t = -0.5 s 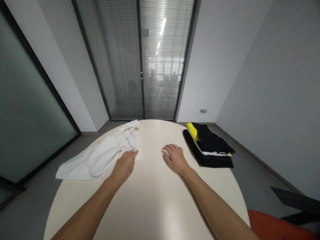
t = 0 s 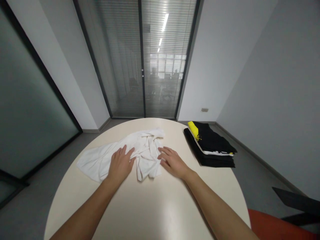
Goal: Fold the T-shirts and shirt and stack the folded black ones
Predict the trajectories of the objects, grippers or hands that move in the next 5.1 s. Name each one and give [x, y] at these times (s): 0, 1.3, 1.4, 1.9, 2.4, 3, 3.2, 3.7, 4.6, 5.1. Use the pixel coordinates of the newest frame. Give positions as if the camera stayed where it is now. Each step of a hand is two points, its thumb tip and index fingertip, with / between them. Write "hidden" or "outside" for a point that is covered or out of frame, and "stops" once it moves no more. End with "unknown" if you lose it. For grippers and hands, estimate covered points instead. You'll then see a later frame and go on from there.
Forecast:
white T-shirt: [127, 153] [134, 158] [133, 158] [140, 160] [139, 161] [142, 168] [142, 171] [142, 178] [145, 177] [146, 177]
left hand: [134, 157]/[135, 149] [125, 146]/[126, 147] unknown
right hand: [161, 162]/[158, 160] [174, 157]/[170, 155] [179, 156]/[175, 156] [168, 160]/[165, 158] [179, 156]/[179, 158] [170, 173]/[168, 169] [169, 171]/[162, 164] [167, 176]/[165, 166] [174, 157]/[174, 148] [165, 161]/[168, 157]

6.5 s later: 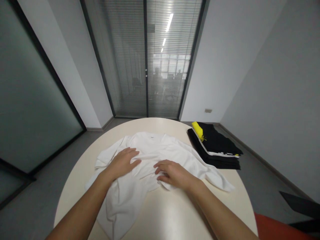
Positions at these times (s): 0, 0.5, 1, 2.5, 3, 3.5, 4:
white T-shirt: [149, 167] [152, 161] [155, 151] [157, 157] [158, 157] [158, 170] [158, 175]
left hand: [140, 161]/[139, 153] [144, 168]/[145, 167] [121, 143]/[120, 144] [131, 149]/[136, 148] [141, 161]/[144, 159] [145, 162]/[146, 158] [137, 154]/[129, 164]
right hand: [158, 178]/[154, 175] [166, 160]/[162, 160] [188, 145]/[186, 145] [186, 150]/[180, 149] [165, 176]/[163, 175] [161, 224]/[154, 224] [169, 213]/[158, 195]

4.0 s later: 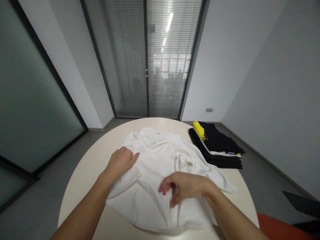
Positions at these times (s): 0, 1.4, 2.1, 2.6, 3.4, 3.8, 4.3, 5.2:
white T-shirt: [160, 175] [157, 179] [155, 181] [154, 182] [150, 172] stops
left hand: [139, 154]/[132, 163] [137, 158]/[137, 147] [129, 181]/[128, 157] [143, 162]/[132, 147] [143, 148]/[138, 140] [139, 143]/[138, 138] [149, 148]/[142, 140] [141, 146]/[141, 143]
right hand: [171, 212]/[160, 194] [182, 173]/[179, 161] [188, 155]/[190, 153] [176, 146]/[175, 136] [173, 137]/[172, 125] [168, 141]/[172, 136] [165, 142]/[171, 136] [175, 137]/[174, 138]

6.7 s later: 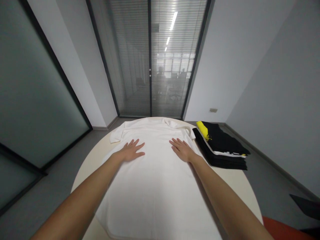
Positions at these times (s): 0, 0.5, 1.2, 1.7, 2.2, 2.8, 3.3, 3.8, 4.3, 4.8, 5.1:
white T-shirt: [155, 175] [155, 175] [155, 173] [155, 173] [154, 175] [154, 176] [154, 176] [152, 176] [152, 174] [149, 170] [149, 169]
left hand: [145, 154]/[144, 144] [140, 152]/[140, 144] [132, 147]/[136, 144] [133, 148]/[136, 146] [135, 150]/[137, 142] [134, 155]/[136, 147] [133, 160]/[133, 150] [132, 148]/[128, 142] [135, 145]/[130, 141] [138, 145]/[135, 139] [138, 145]/[135, 139]
right hand: [173, 147]/[170, 141] [174, 145]/[172, 140] outside/[89, 223] [99, 239]/[86, 225] [148, 175]/[143, 160] [153, 185]/[145, 167] [146, 214]/[135, 190] [143, 211]/[135, 188] [167, 151]/[165, 145] [185, 131]/[184, 128] [187, 131]/[187, 126]

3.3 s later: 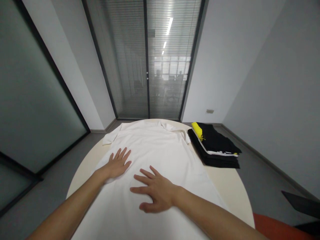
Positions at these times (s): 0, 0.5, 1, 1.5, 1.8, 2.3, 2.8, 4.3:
white T-shirt: [150, 176] [148, 177] [148, 174] [146, 171] stops
left hand: [129, 161]/[130, 152] [129, 150]/[124, 143] [131, 147]/[127, 142] [135, 146]/[131, 141] stops
right hand: [140, 213]/[130, 190] [137, 210]/[130, 189] [162, 152]/[161, 146] [180, 132]/[180, 129] [182, 131]/[183, 127] unknown

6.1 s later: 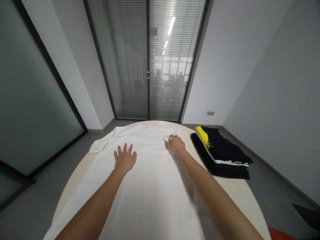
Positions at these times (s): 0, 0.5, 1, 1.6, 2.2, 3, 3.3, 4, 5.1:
white T-shirt: [143, 179] [143, 178] [142, 177] [143, 176] [143, 178] [143, 178] [143, 178] [142, 179] [135, 180]
right hand: [166, 141]/[170, 138] [164, 144]/[169, 136] [163, 141]/[163, 132] [179, 136]/[181, 135] [173, 140]/[177, 135] [176, 149]/[178, 144] [181, 149]/[182, 145] [185, 145]/[186, 143] [162, 151]/[159, 147]

